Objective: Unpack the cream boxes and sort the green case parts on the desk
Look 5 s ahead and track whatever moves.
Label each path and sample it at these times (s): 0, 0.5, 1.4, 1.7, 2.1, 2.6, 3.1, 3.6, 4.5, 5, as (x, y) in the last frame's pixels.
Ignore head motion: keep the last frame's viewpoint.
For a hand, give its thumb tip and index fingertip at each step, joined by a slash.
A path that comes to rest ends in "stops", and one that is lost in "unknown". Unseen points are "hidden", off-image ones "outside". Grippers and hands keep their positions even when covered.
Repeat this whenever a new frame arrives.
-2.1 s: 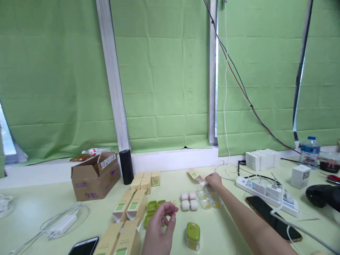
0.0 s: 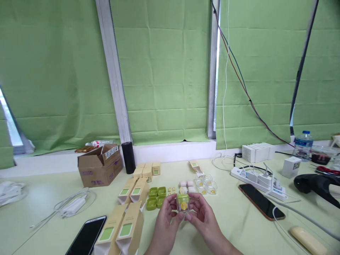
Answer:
green case lid: (183, 199) (181, 203) (181, 205) (184, 204) (181, 211) (180, 210) (166, 204) stops
clear case cover: (183, 208) (183, 213) (183, 216) (184, 214) (185, 221) (188, 213) (189, 207) (201, 186) (216, 196) (215, 195)
small cream plastic loop: (183, 194) (181, 197) (180, 197) (183, 199) (175, 206) (175, 208) hidden hidden hidden hidden
left hand: (183, 209)/(177, 196) (183, 216)/(173, 203) (178, 218)/(176, 203) (181, 221)/(177, 200) (177, 206)/(180, 203) (176, 206)/(179, 211) (163, 197)/(165, 203) (168, 199)/(166, 203) stops
right hand: (186, 215)/(187, 196) (188, 220)/(181, 202) (190, 215)/(179, 205) (191, 215)/(186, 199) (190, 209)/(180, 207) (181, 224)/(179, 203) (188, 218)/(189, 197) (205, 190)/(202, 180) (227, 202)/(216, 190) (226, 200)/(216, 187)

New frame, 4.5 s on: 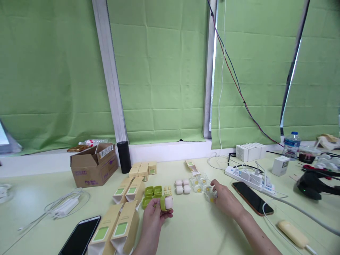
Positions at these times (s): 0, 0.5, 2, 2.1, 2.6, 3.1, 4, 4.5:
green case lid: (163, 204) (164, 204) (169, 206) (171, 205) (178, 205) stops
left hand: (164, 197)/(164, 203) (165, 198)/(163, 202) (172, 202)/(172, 200) (174, 202)/(175, 202) (168, 202)/(163, 197) (170, 212)/(172, 200) (168, 210)/(176, 196) (170, 211)/(177, 200)
right hand: (221, 200)/(211, 189) (220, 198)/(211, 186) (168, 219)/(170, 199) (168, 219)/(172, 199) (172, 217)/(175, 198) (174, 215)/(179, 188) (177, 204)/(172, 193) (177, 206)/(172, 195)

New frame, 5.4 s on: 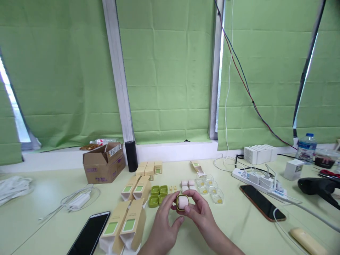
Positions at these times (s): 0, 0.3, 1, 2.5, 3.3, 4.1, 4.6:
green case lid: (181, 203) (179, 201) (177, 205) (177, 199) (172, 194) stops
pale pink roller: (183, 202) (182, 199) (183, 206) (195, 189) (194, 191) (195, 196) (195, 197)
small cream plastic loop: hidden hidden hidden (177, 200) (172, 195) stops
left hand: (180, 215)/(179, 193) (180, 206)/(177, 192) (179, 207)/(180, 197) (178, 205)/(174, 193) (173, 200)/(168, 188) (174, 200)/(169, 189) (174, 202)/(169, 190)
right hand: (186, 207)/(183, 195) (185, 204)/(182, 191) (185, 212)/(176, 199) (196, 190)/(191, 186) (192, 194)/(192, 179) (203, 202)/(195, 201) (207, 202)/(196, 192)

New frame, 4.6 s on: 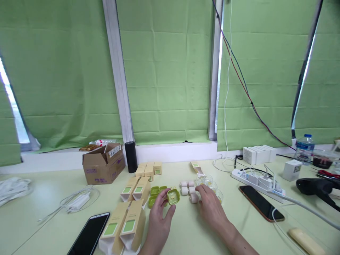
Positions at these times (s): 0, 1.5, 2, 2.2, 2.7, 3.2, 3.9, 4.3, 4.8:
green case lid: (173, 196) (182, 208) (183, 207) (183, 206) (183, 207) (182, 209) (182, 207) (180, 204) (179, 204)
small cream plastic loop: (173, 197) (179, 210) (177, 206) (176, 205) (176, 206) (177, 211) (179, 207) (180, 205) (179, 204)
left hand: (174, 203)/(169, 190) (174, 206)/(181, 221) (176, 207)/(177, 199) (178, 208)/(179, 203) (177, 207)/(177, 205) (177, 210)/(178, 218) (180, 213)/(179, 193) (181, 212)/(177, 194) (180, 212)/(175, 196)
right hand: (207, 203)/(195, 193) (185, 217)/(181, 198) (181, 214)/(180, 199) (182, 212)/(180, 197) (181, 214)/(180, 198) (183, 217)/(178, 201) (188, 217)/(182, 195) (189, 212)/(184, 194) (185, 212)/(186, 193)

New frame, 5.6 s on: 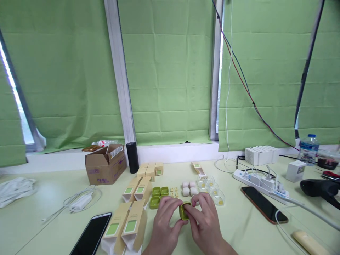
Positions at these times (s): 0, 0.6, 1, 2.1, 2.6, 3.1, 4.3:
green case lid: (185, 211) (186, 211) (186, 210) (160, 188) (163, 189) hidden (185, 202)
left hand: (184, 217)/(183, 204) (182, 215)/(183, 204) (183, 215)/(182, 202) (163, 192)/(156, 184) (164, 192)/(159, 189) unknown
right hand: (193, 210)/(184, 209) (192, 211)/(186, 215) (193, 214)/(186, 217) (189, 199)/(185, 204) (181, 199)/(179, 205) (191, 199)/(186, 202) (190, 209)/(189, 196)

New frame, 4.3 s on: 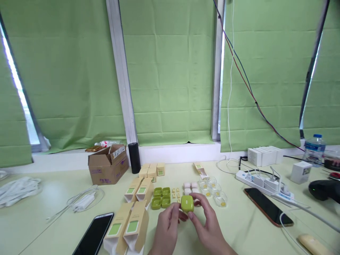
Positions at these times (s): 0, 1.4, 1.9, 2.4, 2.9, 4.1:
green case lid: (187, 203) (167, 214) stops
left hand: (180, 206)/(186, 209) (161, 220)/(165, 216) (157, 217)/(165, 213) (159, 217)/(163, 212) (147, 199)/(153, 195) (167, 172)/(166, 166)
right hand: (191, 210)/(191, 197) (191, 211)/(187, 201) (191, 214)/(186, 211) (190, 225)/(186, 228) (190, 228)/(185, 228) (188, 231)/(183, 224)

